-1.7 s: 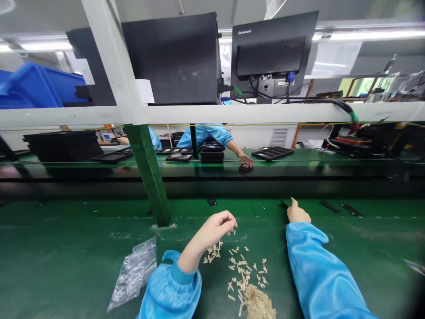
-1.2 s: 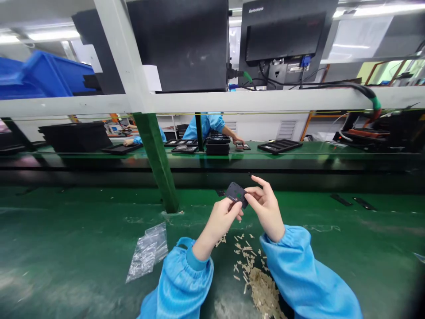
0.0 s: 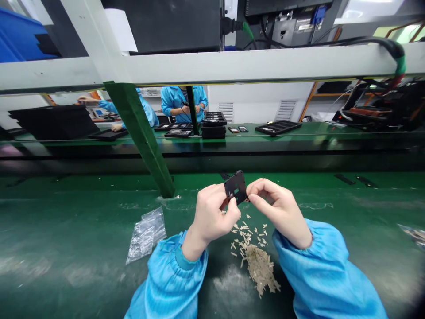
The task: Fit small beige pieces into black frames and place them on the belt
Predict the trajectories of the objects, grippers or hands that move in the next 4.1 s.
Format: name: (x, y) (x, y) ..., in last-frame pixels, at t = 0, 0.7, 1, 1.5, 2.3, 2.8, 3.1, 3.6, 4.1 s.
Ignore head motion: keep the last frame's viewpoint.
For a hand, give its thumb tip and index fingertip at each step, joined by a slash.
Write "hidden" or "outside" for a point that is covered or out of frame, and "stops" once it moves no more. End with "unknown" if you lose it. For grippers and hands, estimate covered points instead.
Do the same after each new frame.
black plastic frame: (235, 188) (236, 190) (234, 190) (234, 191) (234, 191) (233, 196) (234, 199) (238, 199) (246, 195)
left hand: (232, 199)/(227, 213) (232, 201)/(232, 212) (232, 200)/(236, 210) (231, 199)/(228, 211) (229, 195)/(238, 199) (225, 200)/(230, 205) (229, 202)/(235, 207) (233, 201)/(232, 211) (243, 197)/(244, 205)
right hand: (250, 195)/(254, 201) (248, 197)/(254, 204) (249, 198)/(253, 203) (251, 199)/(256, 206) (252, 205)/(256, 215) (251, 210)/(255, 218) (250, 212)/(256, 219) (250, 213)/(256, 223) (257, 210)/(260, 220)

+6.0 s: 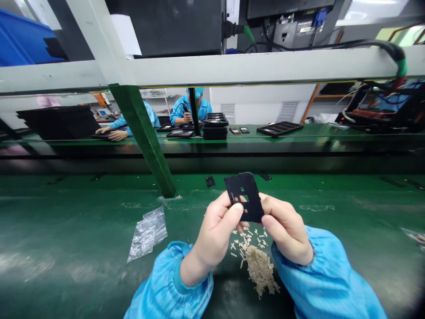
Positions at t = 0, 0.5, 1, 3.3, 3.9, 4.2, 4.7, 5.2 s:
black plastic frame: (244, 197) (241, 192) (238, 188) (277, 180) stops

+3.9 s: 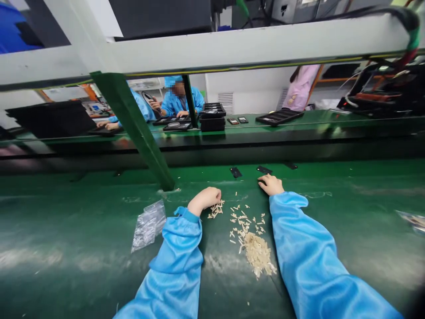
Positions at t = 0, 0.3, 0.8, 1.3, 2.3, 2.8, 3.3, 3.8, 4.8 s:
small beige piece: hidden hidden (223, 195) (224, 188) (232, 179) (234, 179) (235, 180) (235, 180) (231, 179)
left hand: (218, 201)/(219, 203) (221, 202)/(224, 201) (220, 193)/(221, 194) (219, 190)/(221, 191) (231, 179)/(230, 182) (231, 181)/(231, 184) (232, 182)/(233, 185) (230, 183)/(230, 187) (227, 182)/(227, 185)
right hand: (259, 183)/(260, 179) (259, 183)/(260, 178) (256, 177)/(254, 176) (231, 190)/(226, 186) (234, 180)/(231, 183) (241, 179)/(237, 184) (238, 179)/(235, 185) (240, 179)/(243, 186) (240, 180)/(239, 184)

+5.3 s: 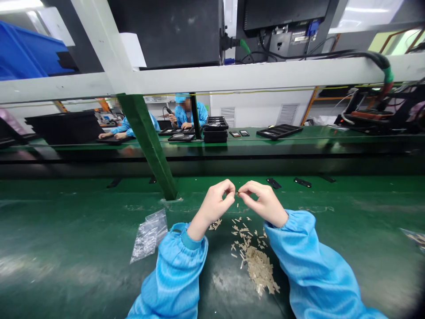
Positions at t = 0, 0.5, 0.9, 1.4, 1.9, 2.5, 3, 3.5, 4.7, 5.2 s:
black plastic frame: (274, 183) (274, 183) (274, 183) (274, 183) (274, 183) (295, 179) (301, 163) hidden (251, 179) (255, 178)
small beige piece: (236, 192) (238, 191) (232, 188) (237, 194) (240, 178) (243, 163) (245, 150) (263, 170) (253, 195) (255, 195)
right hand: (242, 192)/(241, 197) (241, 192)/(240, 196) (247, 188)/(248, 195) (243, 194)/(239, 198) (247, 186)/(244, 187) (288, 182)/(291, 180) (238, 176)/(248, 153) (257, 197)/(263, 177) (259, 197)/(261, 202) unknown

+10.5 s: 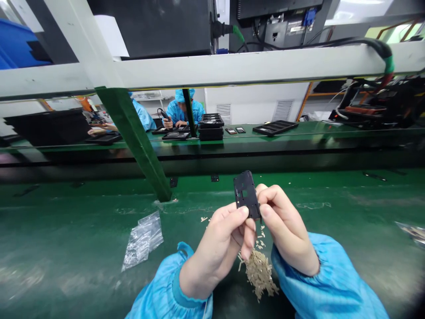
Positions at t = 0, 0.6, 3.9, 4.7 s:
black plastic frame: (247, 195) (242, 199) (272, 178) (276, 179)
left hand: (247, 206)/(251, 232) (247, 208)/(257, 242) (228, 215)/(225, 216) (225, 204)/(224, 204)
right hand: (264, 204)/(263, 215) (265, 211)/(257, 209) (269, 188)/(270, 184) (225, 205)/(226, 202)

